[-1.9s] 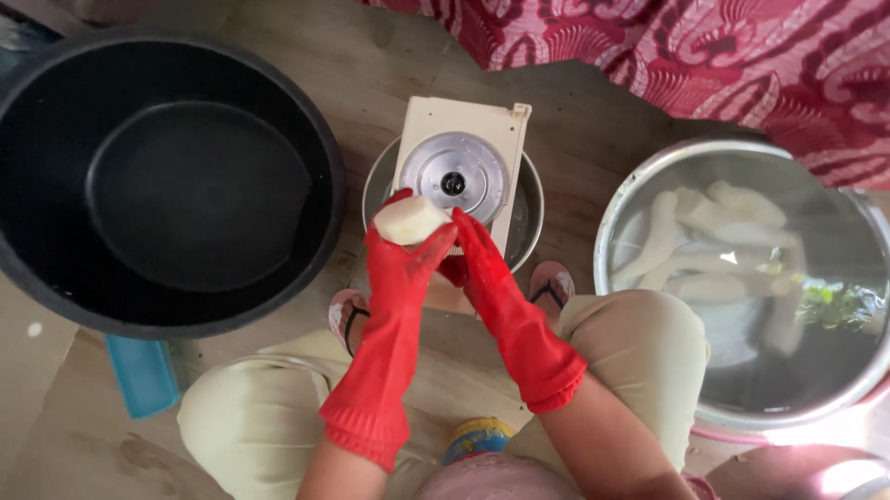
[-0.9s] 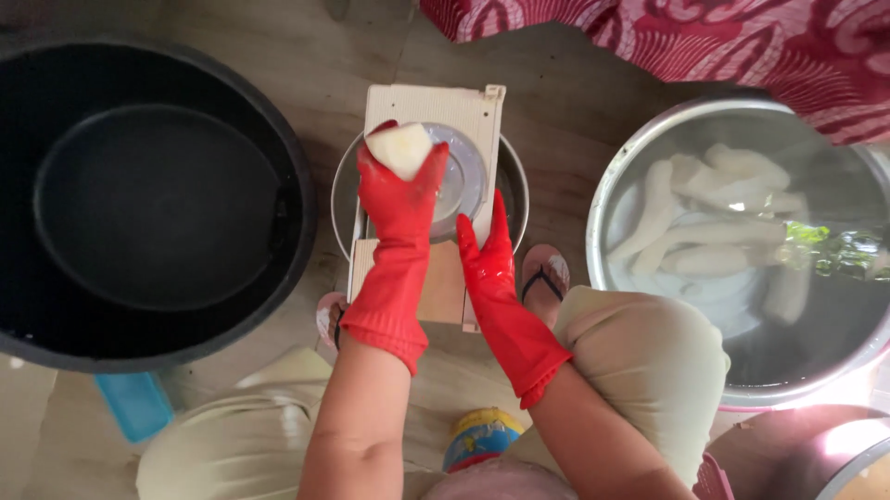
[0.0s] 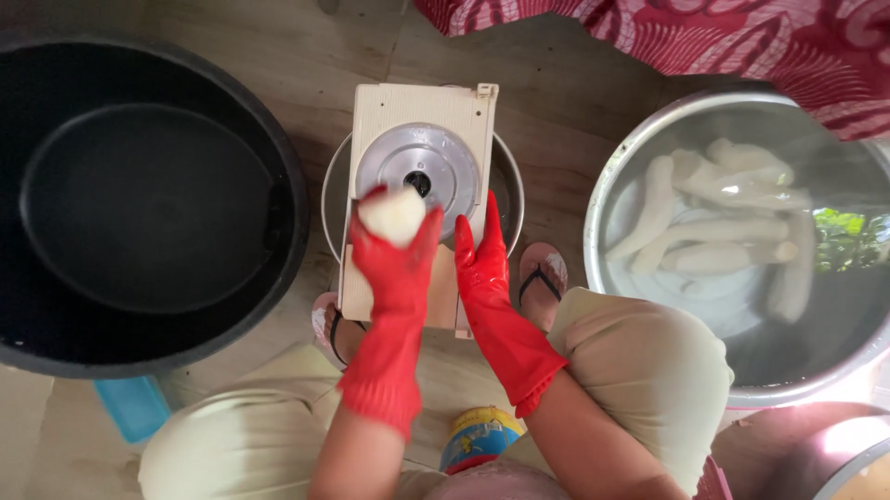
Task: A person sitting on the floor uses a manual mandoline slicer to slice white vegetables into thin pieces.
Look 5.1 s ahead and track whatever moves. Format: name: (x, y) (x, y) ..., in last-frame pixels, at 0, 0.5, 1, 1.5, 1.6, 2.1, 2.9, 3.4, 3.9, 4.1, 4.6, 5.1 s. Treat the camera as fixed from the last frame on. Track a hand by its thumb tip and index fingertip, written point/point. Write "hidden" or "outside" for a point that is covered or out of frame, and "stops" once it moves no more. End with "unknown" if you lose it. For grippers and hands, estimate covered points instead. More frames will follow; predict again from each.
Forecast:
peeled white vegetable piece: (394, 215) (396, 215) (396, 213) (395, 212) (388, 170) (382, 175) (388, 253) (391, 247) (395, 244) (391, 165) (390, 170) (382, 177)
left hand: (447, 204)/(384, 186) (448, 203)/(385, 186) (451, 200)/(386, 186) (447, 198)/(384, 184) (443, 153)/(376, 148) (435, 158)/(371, 151) (441, 235)/(377, 225) (441, 230)/(381, 219) (448, 231)/(387, 219) (441, 152)/(382, 140) (443, 157)/(383, 145) (436, 159)/(374, 154)
right hand: (482, 230)/(498, 202) (460, 226)/(488, 196) (477, 223)/(492, 195) (471, 222)/(496, 195) (487, 225)/(499, 195) (473, 226)/(495, 197) (470, 222)/(495, 194) (481, 220)/(499, 193) (481, 222)/(501, 194) (473, 225)/(496, 197) stops

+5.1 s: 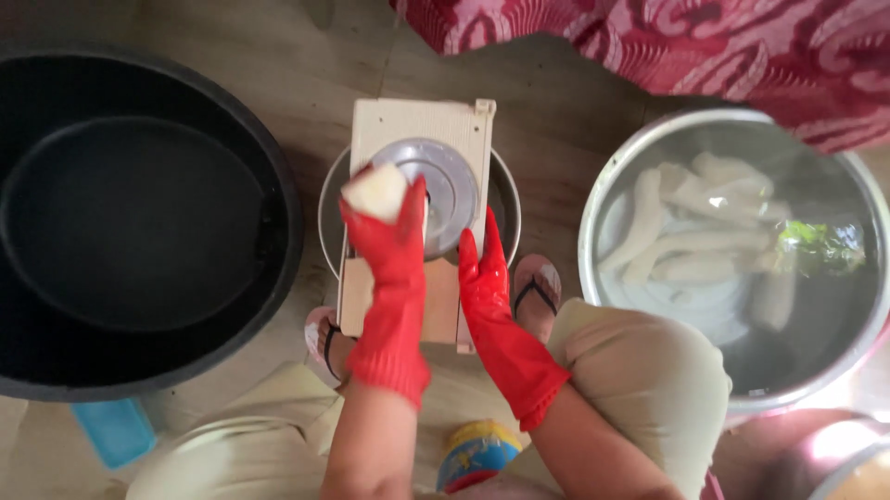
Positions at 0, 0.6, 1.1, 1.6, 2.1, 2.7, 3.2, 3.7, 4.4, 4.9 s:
peeled white vegetable piece: (377, 192) (384, 233) (381, 240) (382, 243) (378, 239) (377, 272) (378, 270) (378, 275) (393, 177) (408, 217)
left hand: (431, 175)/(368, 169) (438, 223)/(380, 209) (430, 229)/(373, 218) (432, 227)/(374, 217) (431, 228)/(370, 215) (435, 255)/(375, 240) (424, 264)/(388, 244) (431, 255)/(369, 242) (419, 160)/(368, 121) (416, 212)/(367, 172)
right hand: (463, 238)/(486, 212) (473, 235)/(491, 209) (478, 238)/(491, 211) (465, 234)/(485, 211) (466, 234)/(489, 208) (469, 236)/(497, 210) (470, 234)/(496, 209) (468, 234)/(493, 210) (472, 230)/(495, 209) (446, 229)/(495, 206)

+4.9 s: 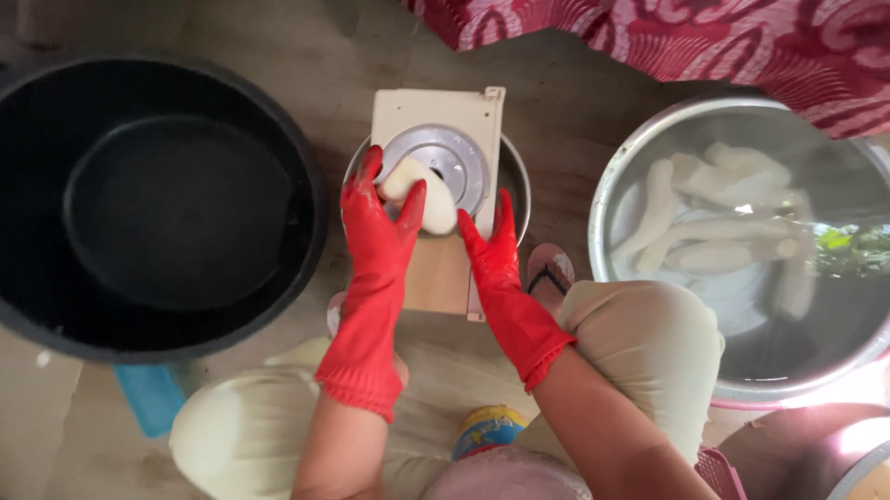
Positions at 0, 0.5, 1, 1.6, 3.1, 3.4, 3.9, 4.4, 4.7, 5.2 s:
peeled white vegetable piece: (420, 194) (427, 241) (430, 268) (431, 215) (428, 203) (428, 254) (430, 242) (434, 229) (424, 279) (420, 282)
left hand: (427, 189)/(383, 153) (437, 268)/(417, 197) (440, 291)/(427, 252) (443, 236)/(432, 200) (447, 224)/(429, 195) (443, 271)/(429, 249) (450, 251)/(435, 233) (449, 248)/(434, 227) (439, 301)/(421, 274) (436, 304)/(417, 276)
right hand: (457, 211)/(505, 192) (460, 212)/(500, 193) (463, 208)/(498, 190) (471, 207)/(493, 190) (477, 209)/(495, 189) (469, 211)/(494, 191) stops

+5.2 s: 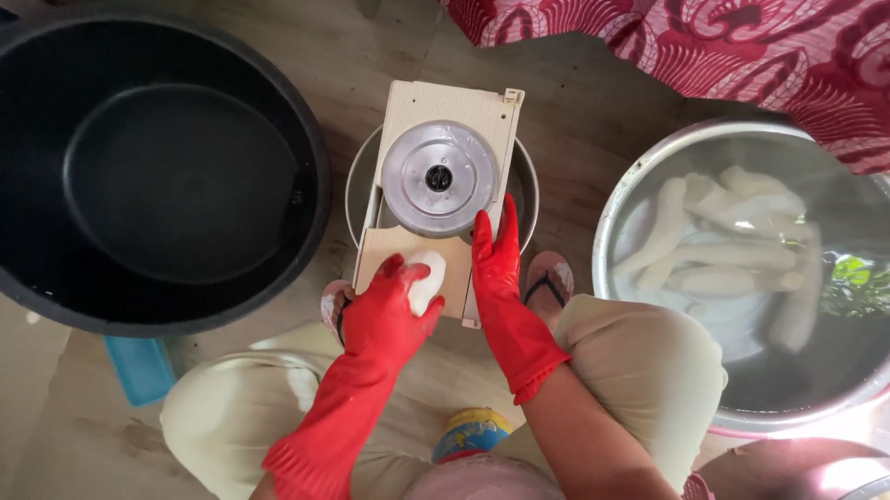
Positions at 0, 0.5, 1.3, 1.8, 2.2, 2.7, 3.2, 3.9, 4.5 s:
peeled white vegetable piece: (424, 279) (426, 279) (434, 242) (432, 256) (440, 210) (436, 229) (436, 241) (436, 254) (442, 197)
left hand: (439, 302)/(422, 273) (441, 303)/(425, 274) (449, 258)/(430, 230) (451, 265)/(432, 242) (458, 230)/(436, 201) (456, 246)/(434, 220) (455, 251)/(436, 231) (453, 267)/(435, 241) (465, 214)/(442, 189)

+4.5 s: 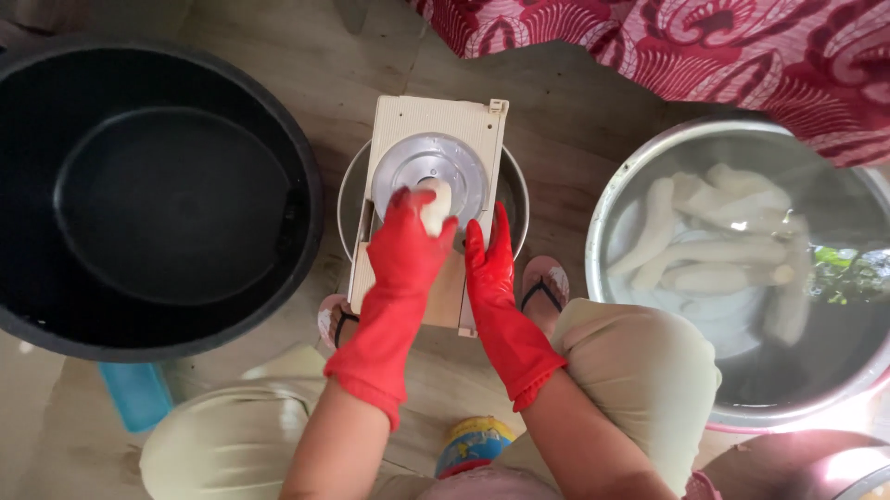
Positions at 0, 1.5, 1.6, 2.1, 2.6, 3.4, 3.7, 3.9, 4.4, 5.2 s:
peeled white vegetable piece: (434, 206) (441, 208) (431, 254) (431, 259) (429, 269) (440, 201) (429, 270) (441, 204) (441, 205) (433, 256)
left hand: (458, 221)/(433, 198) (464, 224)/(441, 201) (451, 265)/(430, 240) (448, 260)/(430, 243) (448, 281)/(427, 259) (465, 213)/(438, 189) (447, 282)/(428, 261) (465, 219)/(439, 195) (464, 219)/(438, 194) (454, 266)/(431, 244)

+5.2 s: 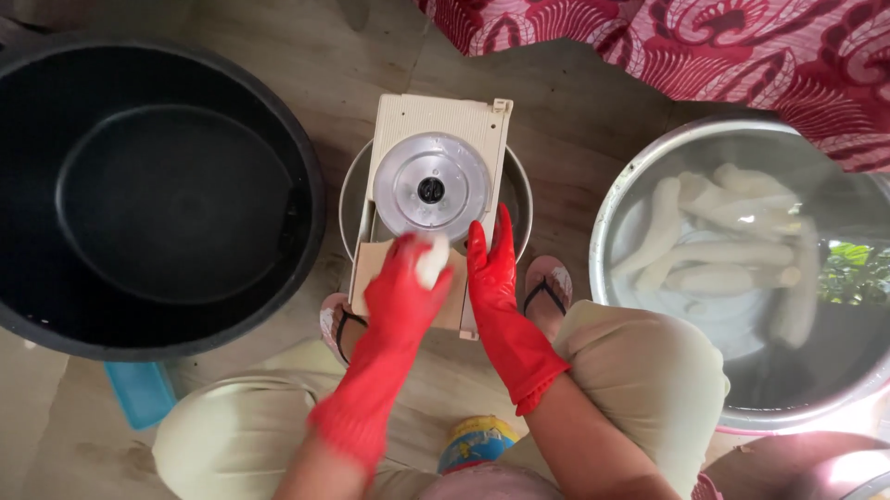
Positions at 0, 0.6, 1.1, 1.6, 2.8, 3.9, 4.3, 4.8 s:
peeled white vegetable piece: (431, 260) (445, 214) (452, 209) (444, 209) (384, 212) stops
beige mandoline slicer with round metal blade: (430, 207) (430, 208) (429, 208) (429, 210) (414, 195) stops
thin white vegetable slices: hidden hidden hidden hidden hidden (514, 209) (501, 226) hidden
left hand: (452, 269)/(429, 248) (468, 224)/(443, 203) (475, 216)/(449, 195) (470, 220)/(440, 196) (415, 219)/(378, 199) (406, 210)/(365, 192) stops
right hand: (476, 224)/(504, 204) (476, 228)/(503, 207) (475, 229)/(505, 207) (474, 229)/(500, 209) (456, 197)/(481, 177) (491, 208)/(515, 204) stops

